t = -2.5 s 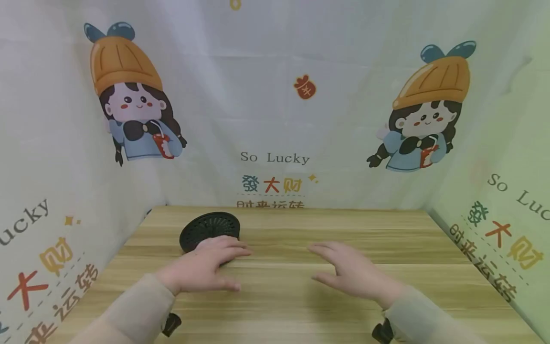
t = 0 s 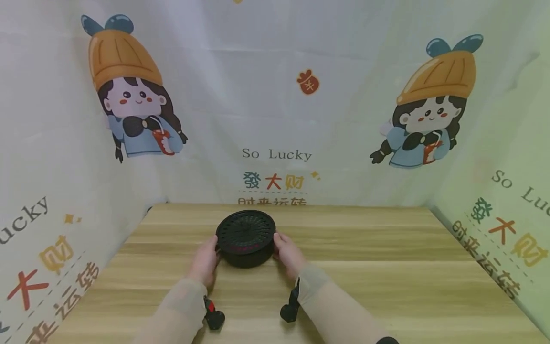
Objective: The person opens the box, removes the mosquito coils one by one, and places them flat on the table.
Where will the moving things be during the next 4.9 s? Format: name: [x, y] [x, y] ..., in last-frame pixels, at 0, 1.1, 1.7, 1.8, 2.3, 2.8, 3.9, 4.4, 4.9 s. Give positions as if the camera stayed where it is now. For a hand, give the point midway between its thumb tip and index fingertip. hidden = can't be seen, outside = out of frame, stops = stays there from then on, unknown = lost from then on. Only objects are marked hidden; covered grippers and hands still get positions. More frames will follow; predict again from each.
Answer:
round black box: [246, 247] [292, 260] [291, 274] stops
black slotted lid: [246, 231] [292, 244] [290, 259] [290, 260] [291, 261] [293, 261] [277, 248] [227, 242] [216, 254]
left hand: [217, 231] [259, 245] [256, 257] [256, 258] [260, 244] [285, 246] [269, 234] [226, 230] [215, 240]
right hand: [268, 228] [311, 242] [314, 253] stops

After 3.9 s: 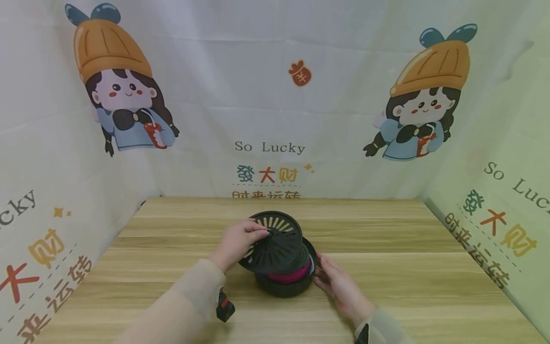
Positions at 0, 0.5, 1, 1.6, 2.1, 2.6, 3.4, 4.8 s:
black slotted lid: [270, 242] [220, 236] [209, 248] [206, 253] stops
green mosquito coil: [300, 260] [300, 260] [300, 260] [300, 260] [300, 260] [300, 260] [300, 260] [279, 250]
left hand: [262, 228] [219, 224] [208, 234] [205, 239] [205, 239] [225, 230] [255, 253] [256, 254]
right hand: [309, 250] [309, 250] [309, 249] [309, 249] [309, 251] [308, 250] [308, 250] [290, 238]

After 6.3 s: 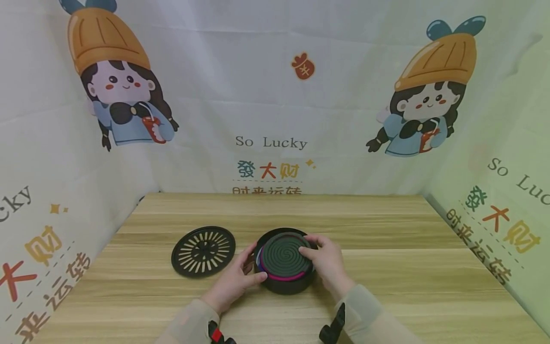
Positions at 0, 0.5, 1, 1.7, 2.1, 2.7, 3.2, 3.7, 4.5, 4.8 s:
green mosquito coil: [287, 255] [284, 255] [283, 254] [283, 253] [281, 255] [283, 254] [291, 247] [310, 225] [325, 221] [325, 226]
right hand: [292, 237] [291, 237] [289, 234] [289, 236] [287, 238] [287, 238] [297, 233] [316, 218] [328, 217] [328, 222]

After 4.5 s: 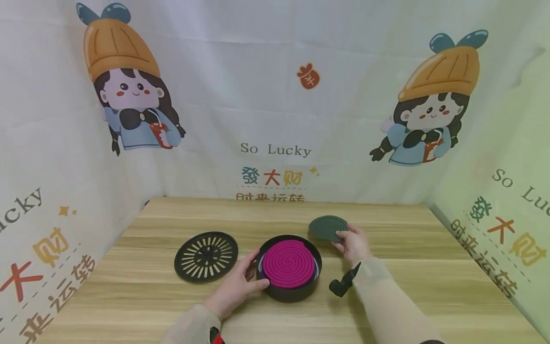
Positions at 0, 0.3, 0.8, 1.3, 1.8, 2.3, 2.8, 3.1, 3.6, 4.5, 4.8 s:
right hand: [331, 224] [331, 229] [329, 230] [331, 231] [335, 229] [339, 228] [338, 228] [339, 229] [335, 231] [289, 237] [289, 239]

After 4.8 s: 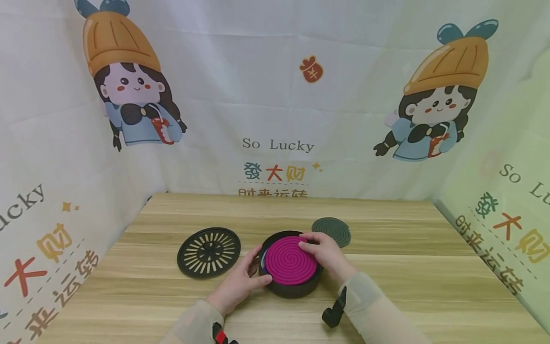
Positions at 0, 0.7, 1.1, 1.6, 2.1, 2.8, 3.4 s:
pink mosquito coil: [291, 260] [291, 257] [291, 256] [290, 255] [290, 255] [321, 231] [355, 227]
right hand: [291, 235] [292, 231] [292, 232] [291, 234] [295, 233] [325, 220] [357, 219]

